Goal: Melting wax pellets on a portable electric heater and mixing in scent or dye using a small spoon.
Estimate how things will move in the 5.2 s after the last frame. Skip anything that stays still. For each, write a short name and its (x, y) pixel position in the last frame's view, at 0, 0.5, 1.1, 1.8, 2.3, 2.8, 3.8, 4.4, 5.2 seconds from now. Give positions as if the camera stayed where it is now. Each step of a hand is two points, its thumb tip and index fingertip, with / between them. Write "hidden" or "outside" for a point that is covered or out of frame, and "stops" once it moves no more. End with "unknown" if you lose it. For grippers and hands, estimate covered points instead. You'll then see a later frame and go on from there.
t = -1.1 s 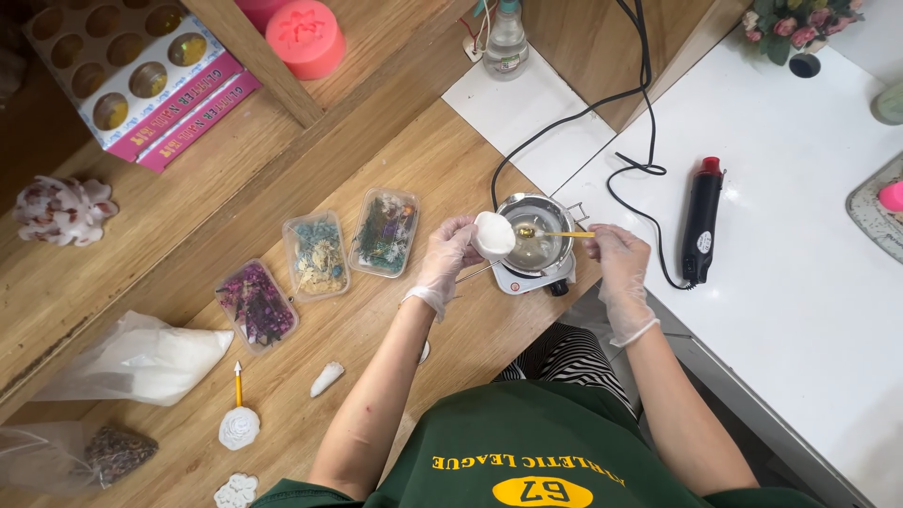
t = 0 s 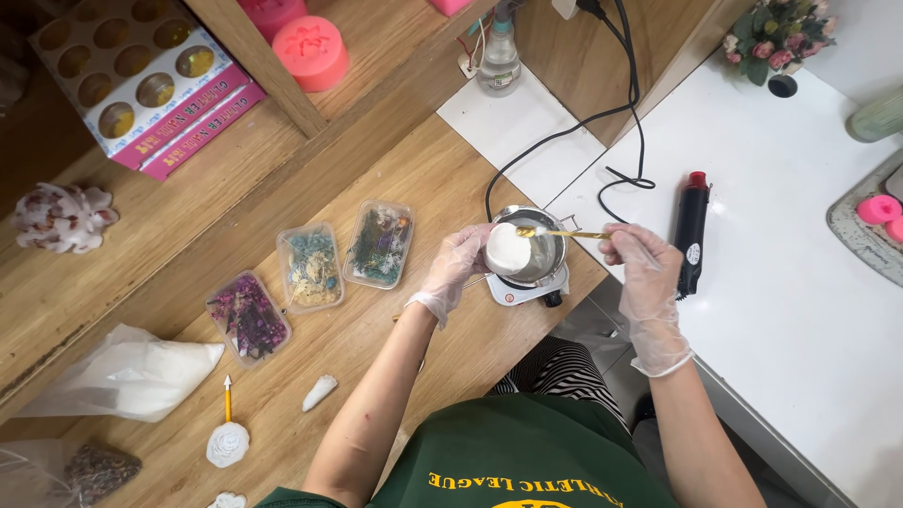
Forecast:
round white mold: (508, 248) (511, 243) (510, 254) (515, 251) (519, 234) (512, 229) (509, 226) (506, 221) (502, 222)
small gold spoon: (566, 233) (569, 237) (548, 233) (544, 234) (559, 223) (568, 231) (563, 240) (576, 240) (578, 234)
left hand: (485, 229)/(499, 231) (488, 229)/(502, 223) (490, 227)/(503, 233) (491, 225)/(507, 231) (495, 225)/(505, 218) (493, 224)/(500, 212) (488, 223)/(496, 210) (486, 220)/(491, 209) (480, 224)/(486, 209)
right hand: (615, 235)/(606, 229) (626, 230)/(616, 229) (598, 221)/(589, 217) (595, 224)/(585, 218) (611, 217)/(601, 213) (627, 229)/(617, 226) (622, 247)/(612, 241) (632, 245)/(623, 240) (628, 240)/(619, 236)

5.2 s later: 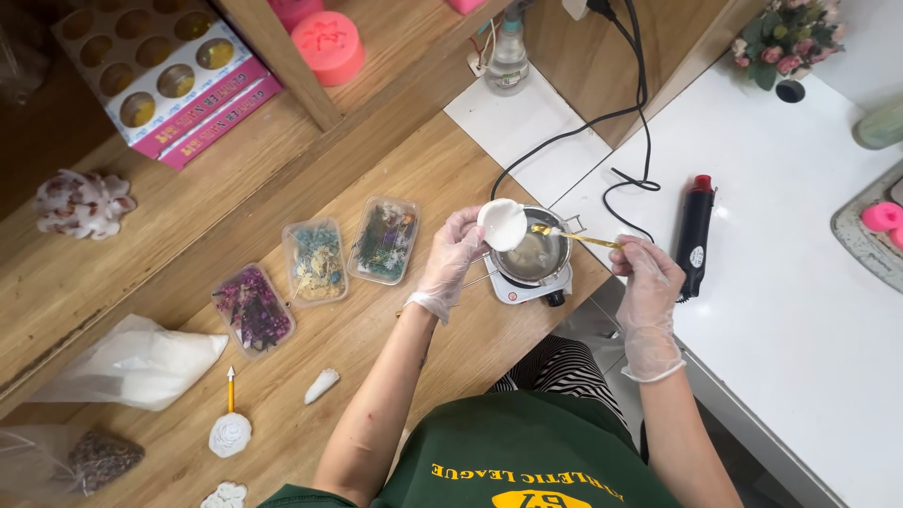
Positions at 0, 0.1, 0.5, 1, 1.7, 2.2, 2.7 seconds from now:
round white mold: (502, 224) (501, 225) (476, 237) (478, 237) (513, 223) stops
small gold spoon: (577, 237) (583, 236) (548, 249) (543, 248) (565, 239) (571, 239) (561, 244)
left hand: (481, 226)/(487, 212) (481, 228)/(485, 213) (459, 242)/(460, 229) (462, 240)/(462, 228) (497, 231)/(495, 216) (504, 235)/(501, 214) (502, 237)/(498, 214)
right hand: (627, 244)/(617, 240) (635, 246)/(626, 241) (586, 249)/(578, 244) (585, 244)/(575, 243) (614, 243)/(604, 238) (620, 244)/(610, 237) (617, 254)/(605, 245)

